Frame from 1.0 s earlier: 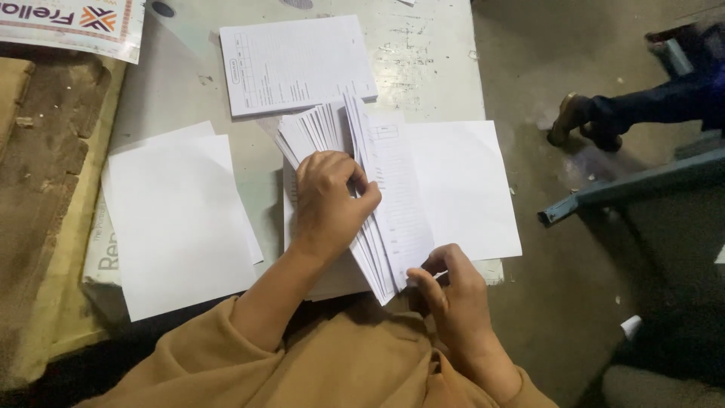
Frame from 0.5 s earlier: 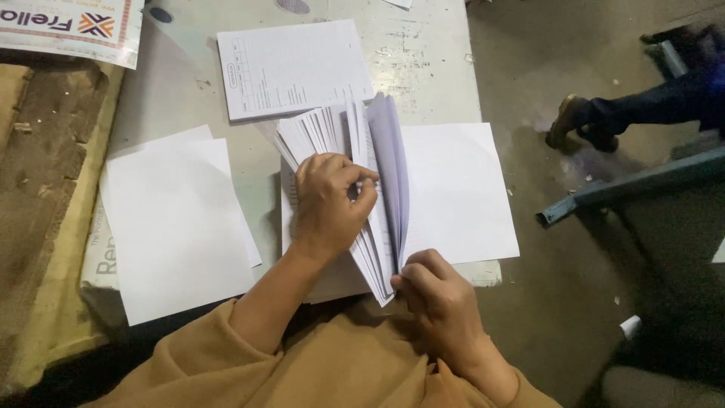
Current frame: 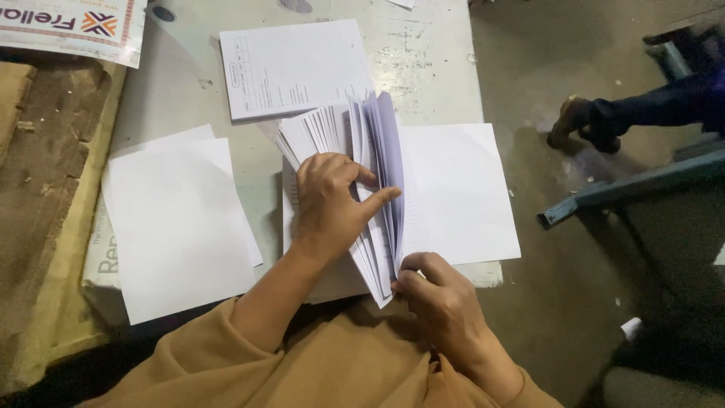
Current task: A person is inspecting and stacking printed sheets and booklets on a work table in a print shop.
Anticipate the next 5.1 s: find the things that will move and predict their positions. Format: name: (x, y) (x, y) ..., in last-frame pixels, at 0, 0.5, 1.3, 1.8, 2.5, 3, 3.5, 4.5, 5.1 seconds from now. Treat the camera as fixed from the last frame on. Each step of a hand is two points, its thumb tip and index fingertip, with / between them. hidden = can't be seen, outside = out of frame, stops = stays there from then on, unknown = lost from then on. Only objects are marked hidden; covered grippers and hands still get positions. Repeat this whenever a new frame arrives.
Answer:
sheaf of printed form sheets: (355, 201) (356, 201) (357, 200) (361, 200) (356, 199) (357, 199) (360, 200) (350, 205) (385, 223)
left hand: (399, 195)/(371, 186) (393, 192)/(369, 188) (365, 184)/(376, 181) (370, 184)/(375, 186) (396, 196)/(368, 193) (391, 191)/(367, 189) (378, 183)/(364, 192) (326, 166)/(282, 125) (314, 215)/(305, 185)
right hand: (394, 293)/(404, 290) (402, 279)/(408, 286) (424, 270)/(435, 273) (409, 275)/(410, 278) (406, 284)/(404, 292) (406, 285)/(403, 291) (416, 281)/(418, 284) (396, 245)/(401, 208) (426, 227)/(445, 195)

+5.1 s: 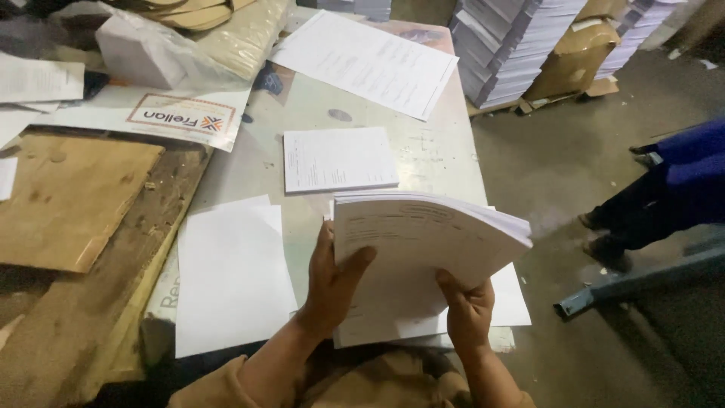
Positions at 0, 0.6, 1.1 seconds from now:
sheaf of printed form sheets: (413, 263) (413, 255) (424, 103)
left hand: (368, 246)/(361, 228) (372, 246)/(357, 225) (329, 145)/(328, 134)
right hand: (444, 273)/(458, 251) (431, 264)/(448, 245) (435, 150)/(451, 131)

